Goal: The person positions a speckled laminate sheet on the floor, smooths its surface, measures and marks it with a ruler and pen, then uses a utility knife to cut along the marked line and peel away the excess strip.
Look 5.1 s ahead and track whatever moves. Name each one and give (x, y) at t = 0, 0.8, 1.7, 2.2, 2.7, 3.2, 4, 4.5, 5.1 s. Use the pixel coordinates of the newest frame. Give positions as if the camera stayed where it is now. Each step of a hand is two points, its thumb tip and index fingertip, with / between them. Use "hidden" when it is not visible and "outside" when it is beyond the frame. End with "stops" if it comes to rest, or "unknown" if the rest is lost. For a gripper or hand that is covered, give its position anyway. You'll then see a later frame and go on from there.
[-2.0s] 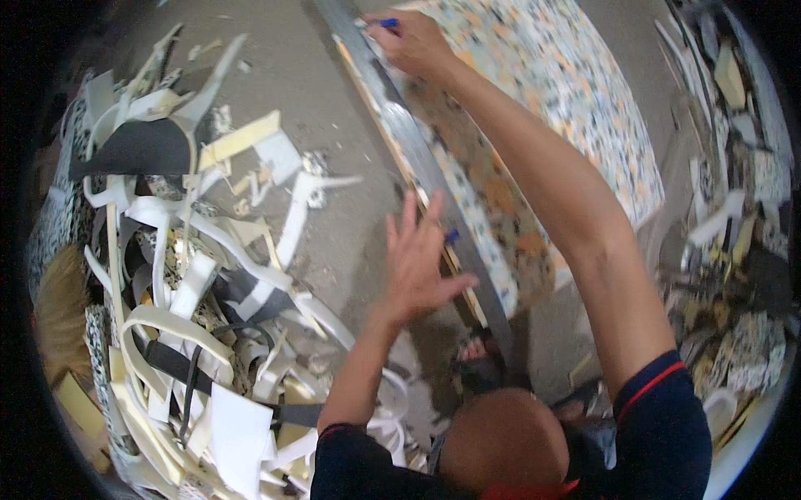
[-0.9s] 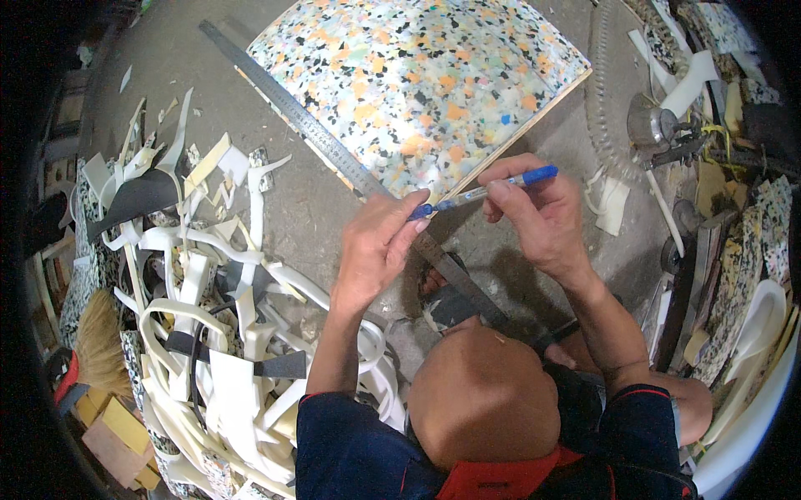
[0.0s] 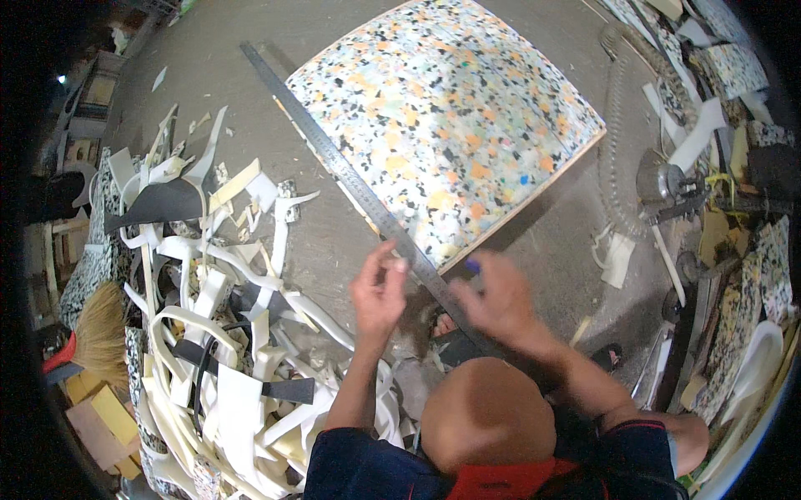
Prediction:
speckled foam sheet: (441, 125) (441, 125) (441, 125) (441, 125) (441, 125) (441, 125) (441, 125) (421, 129) (449, 155)
long steel ruler: (373, 206) (592, 102) (533, 26) stops
blue pen: (472, 266) (616, 245) (610, 300) (614, 310) stops
long wooden-handled knife: hidden hidden (639, 388) (629, 389) (679, 419) outside hidden hidden (665, 98)
left hand: (404, 263)/(394, 243) (384, 232)/(363, 217) (446, 209)/(450, 167) (449, 214)/(455, 176) (435, 205)/(441, 166) (466, 201)/(474, 172) (435, 184)/(446, 162) (423, 207)/(409, 186) (311, 157)/(318, 157)
right hand: (466, 277)/(475, 261) (598, 235)/(610, 244) (592, 329)/(600, 323) (608, 413)/(610, 416) (663, 449)/(670, 445) outside (654, 460)/(657, 458) (658, 403)/(669, 400) (670, 188)/(672, 134)

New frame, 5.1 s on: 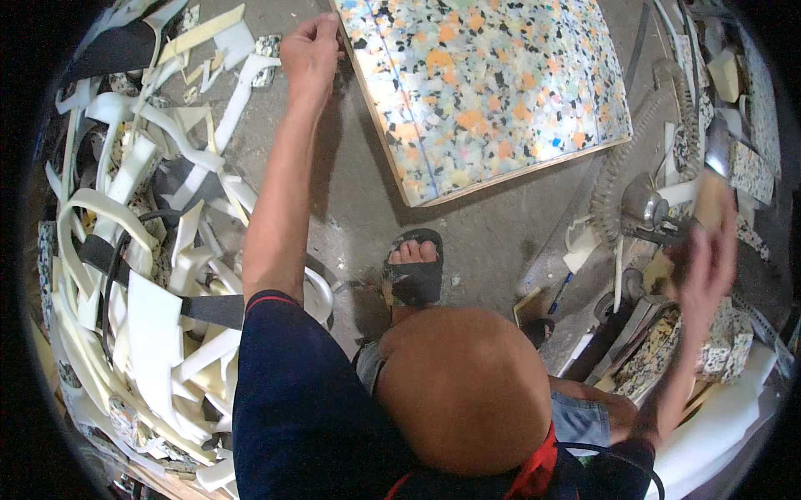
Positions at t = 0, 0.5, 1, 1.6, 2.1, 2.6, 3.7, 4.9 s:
speckled foam sheet: (482, 81) outside outside outside outside outside outside outside
long wooden-handled knife: (716, 169) (407, 18) outside outside outside outside outside outside
left hand: (327, 17)/(330, 21) outside outside outside outside outside outside outside
right hand: (687, 233)/(707, 196) (426, 80)/(434, 40) (397, 37)/(406, 7) (389, 12)/outside (392, 8)/outside (391, 10)/outside outside outside

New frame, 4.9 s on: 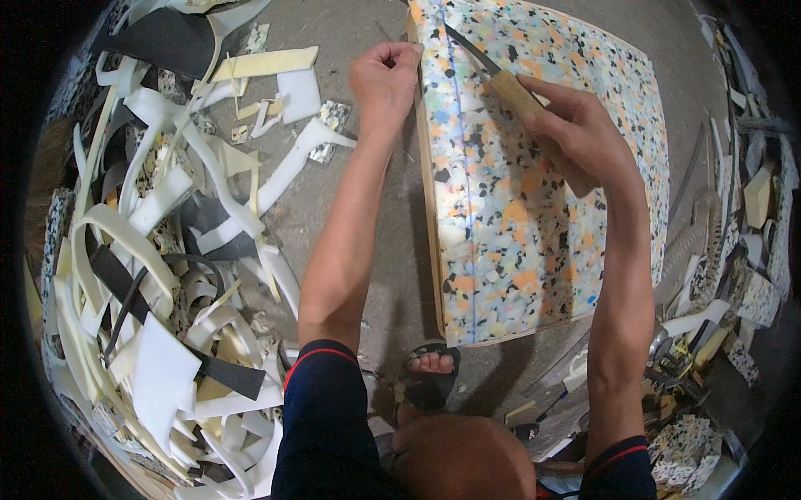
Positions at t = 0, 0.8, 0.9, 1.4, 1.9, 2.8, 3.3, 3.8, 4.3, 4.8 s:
speckled foam sheet: (544, 162) (542, 174) (539, 177) (540, 182) (545, 186) (544, 193) (551, 198) (553, 201) (553, 211) (553, 213)
long wooden-handled knife: (497, 75) (501, 98) (505, 109) (501, 118) (508, 138) (509, 193) (502, 204) (501, 218) (492, 228) (494, 247)
left hand: (414, 49)/(412, 51) (417, 56)/(413, 59) (415, 58)/(411, 61) (416, 62)/(409, 67) (422, 65)/(411, 70) (419, 76)/(405, 77) (430, 139)/(415, 133) (430, 153)/(415, 146) (436, 168)/(419, 161) (435, 190)/(417, 181)
right hand: (519, 110)/(514, 77) (526, 137)/(516, 97) (531, 150)/(519, 109) (528, 161)/(516, 121) (533, 186)/(524, 144) (536, 236)/(528, 190) (525, 246)/(518, 201) (524, 265)/(518, 223) (520, 275)/(515, 232) (523, 294)/(517, 253)

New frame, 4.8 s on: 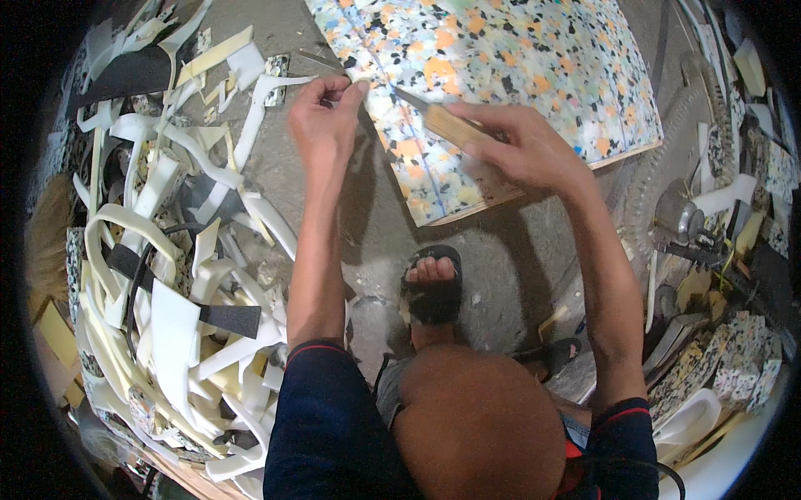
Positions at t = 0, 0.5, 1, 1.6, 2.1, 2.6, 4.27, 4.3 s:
speckled foam sheet: (491, 72) (495, 76) (499, 87) (499, 94) (501, 102) (502, 110) (504, 128) (507, 129)
long wooden-handled knife: (429, 112) (435, 130) (446, 149) (464, 174) (477, 198) (484, 212) (484, 258) (477, 251)
left hand: (361, 86)/(346, 86) (369, 103)/(353, 101) (374, 117)/(360, 116) (379, 134)/(364, 131) (381, 143)/(364, 141) (385, 152)/(368, 150) (395, 177)/(382, 177) (395, 176)/(383, 177)
right hand: (480, 152)/(459, 114) (483, 168)/(462, 129) (493, 190)/(474, 153) (506, 211)/(485, 170) (514, 229)/(495, 188) (520, 246)/(502, 205) (515, 297)/(506, 257) (508, 292)/(499, 251)

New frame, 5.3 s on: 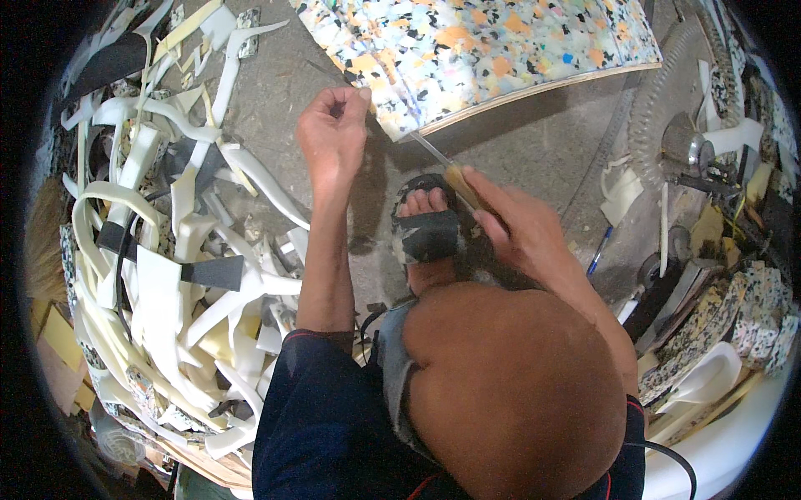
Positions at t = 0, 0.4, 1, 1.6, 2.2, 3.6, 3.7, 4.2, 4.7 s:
speckled foam sheet: (488, 35) (490, 37) (490, 37) outside outside stops
long wooden-handled knife: (451, 170) (472, 203) (584, 121) (640, 52) outside outside outside outside outside
long speckled foam strip: (357, 69) (352, 74) (241, 45) (225, 58) stops
left hand: (359, 91)/(357, 98) (356, 98)/(355, 104) (242, 137)/(235, 135) (415, 93)/(434, 108) outside outside outside outside outside
right hand: (489, 223)/(473, 174) (502, 248)/(489, 200) (577, 172)/(582, 158) (612, 77)/(607, 75) (419, 10)/outside outside outside outside outside

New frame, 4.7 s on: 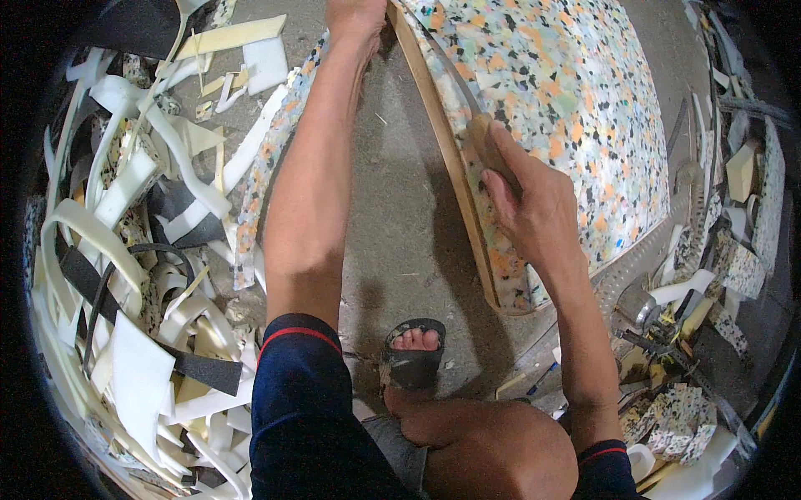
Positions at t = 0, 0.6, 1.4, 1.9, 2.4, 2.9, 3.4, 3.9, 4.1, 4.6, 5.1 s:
long wooden-handled knife: (478, 115) (488, 128) (499, 167) (497, 161) (492, 164) (496, 175) (500, 187) (508, 209) (515, 230) (519, 259) (524, 275)
thin foam sliver: hidden (383, 10) (381, 26) (425, 57) (427, 54) (427, 63) (432, 77) (419, 82) (409, 86) (389, 87) (402, 104)
left hand: outside/(381, 1) outside (359, 35)/(359, 43) (430, 73)/(428, 76) (427, 68)/(421, 73) (425, 68)/(422, 72) (418, 69)/(416, 72) (405, 68)/(407, 76) (395, 73)/(396, 79) (378, 75)/(378, 82) (453, 185)/(447, 185)
right hand: (492, 170)/(495, 126) (502, 181)/(507, 137) (507, 221)/(517, 177) (504, 214)/(512, 171) (497, 218)/(507, 174) (505, 229)/(514, 185) (509, 241)/(517, 196) (519, 258)/(527, 215) (523, 281)/(530, 242) (527, 305)/(535, 270) (530, 315)/(538, 283)

